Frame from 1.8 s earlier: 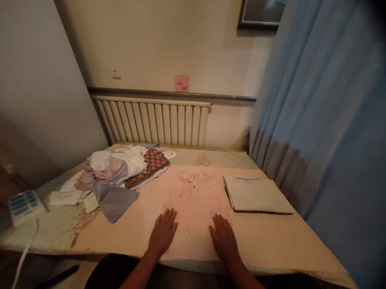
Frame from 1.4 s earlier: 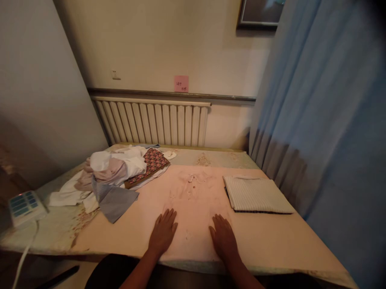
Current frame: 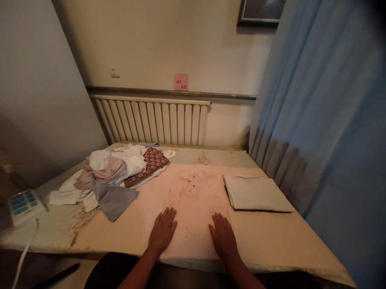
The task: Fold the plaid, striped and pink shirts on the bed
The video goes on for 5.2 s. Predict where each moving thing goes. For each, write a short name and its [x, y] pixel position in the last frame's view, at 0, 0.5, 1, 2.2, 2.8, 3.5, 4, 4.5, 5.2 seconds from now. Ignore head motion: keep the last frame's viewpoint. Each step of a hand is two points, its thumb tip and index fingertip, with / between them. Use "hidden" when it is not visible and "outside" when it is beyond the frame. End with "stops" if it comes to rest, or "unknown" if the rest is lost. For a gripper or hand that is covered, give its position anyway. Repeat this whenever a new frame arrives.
pink shirt: [193, 214] [193, 214] [193, 214] [193, 214] [193, 214] [193, 214] [193, 214] [193, 214] [194, 229]
right hand: [211, 226]/[212, 217] [212, 226]/[212, 217] [212, 226]/[212, 217] [212, 226]/[212, 217] [212, 245]/[207, 230] [221, 260]/[217, 239] [231, 256]/[220, 241] [237, 256]/[225, 240] [251, 268]/[240, 255]

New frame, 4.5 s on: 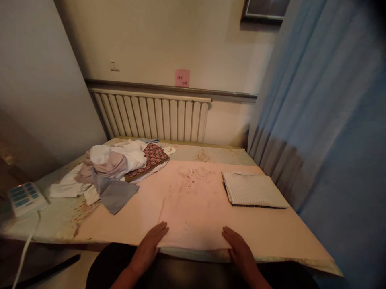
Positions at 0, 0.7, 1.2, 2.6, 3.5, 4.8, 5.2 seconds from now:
pink shirt: [192, 210] [193, 222] [194, 235] [191, 207] [192, 208] [190, 207] [189, 207]
left hand: [159, 241]/[168, 228] [150, 262]/[159, 245] [146, 270]/[152, 256] [168, 185]/[167, 188] [178, 210]/[177, 200] [161, 226]/[158, 230] [156, 226]/[157, 229]
right hand: [233, 247]/[222, 233] [247, 258]/[237, 246] [256, 262]/[246, 253] [216, 187]/[215, 188] [204, 211]/[205, 201] [209, 213]/[210, 205] [209, 213]/[210, 204]

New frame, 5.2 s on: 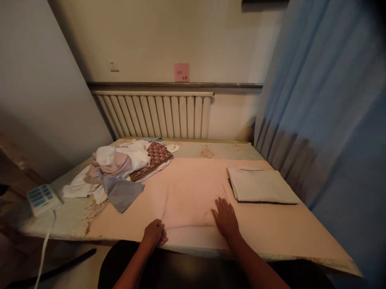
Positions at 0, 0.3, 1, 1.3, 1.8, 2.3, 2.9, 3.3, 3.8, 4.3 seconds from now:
left hand: [162, 224]/[163, 228] [177, 210]/[176, 203] [184, 208]/[183, 198] stops
right hand: [214, 210]/[215, 202] [214, 210]/[215, 201] [240, 213]/[237, 213] [235, 224]/[233, 223] [233, 225]/[231, 228] [236, 226]/[234, 229] [236, 226]/[234, 230] [235, 226]/[234, 230] [235, 225]/[234, 229] [231, 210]/[227, 208]

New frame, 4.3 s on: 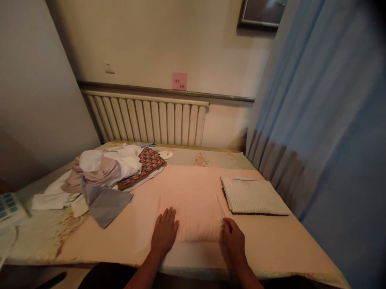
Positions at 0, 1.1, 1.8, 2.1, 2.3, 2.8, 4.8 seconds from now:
pink shirt: [191, 217] [188, 217] [186, 220] [185, 217] [186, 213] [182, 195] [185, 223]
left hand: [177, 222]/[176, 211] [175, 222]/[175, 211] [173, 223]/[175, 212] [172, 223]/[174, 213] [171, 221]/[174, 216] [172, 212]/[179, 209] [176, 197]/[175, 197]
right hand: [227, 224]/[222, 221] [201, 197]/[199, 191] [193, 197]/[190, 194] [193, 195]/[190, 193] [193, 192]/[190, 189] [188, 204]/[188, 204] [201, 243]/[200, 248]

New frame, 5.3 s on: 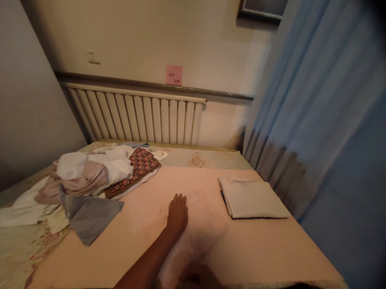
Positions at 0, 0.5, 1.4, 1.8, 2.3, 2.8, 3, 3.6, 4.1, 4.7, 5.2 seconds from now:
pink shirt: [194, 228] [185, 237] [185, 244] [186, 243] [188, 242] [189, 241] [188, 240] [187, 244] [187, 244] [180, 248] [180, 248]
left hand: [184, 209]/[185, 199] [152, 284]/[147, 286] [147, 283]/outside [169, 274]/[170, 253] [185, 245]/[186, 228] [185, 245]/[186, 228] [185, 244]/[186, 228] [186, 245]/[186, 229] [180, 252]/[181, 236] [146, 288]/outside [147, 287]/[146, 284]
right hand: [189, 264]/[188, 266] [229, 229]/[227, 220] unknown

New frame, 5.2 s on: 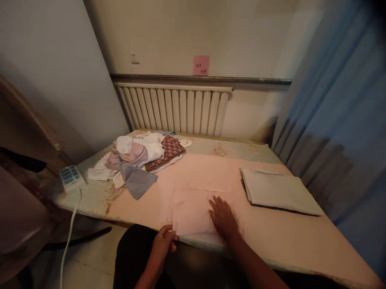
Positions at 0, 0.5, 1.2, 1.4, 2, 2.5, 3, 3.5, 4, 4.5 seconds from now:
left hand: [176, 229]/[175, 229] [175, 226]/[174, 235] [176, 226]/[175, 237] [175, 225]/[173, 236] [172, 225]/[173, 225] [200, 212]/[199, 199] [194, 210]/[190, 197] [185, 210]/[183, 198] stops
right hand: [213, 211]/[210, 201] [213, 211]/[210, 201] [213, 211]/[210, 201] [213, 210]/[210, 201] [211, 215]/[208, 204] [210, 213]/[209, 202] [222, 215]/[223, 203] [225, 217]/[226, 206] [238, 202]/[235, 198] [232, 195]/[229, 194]

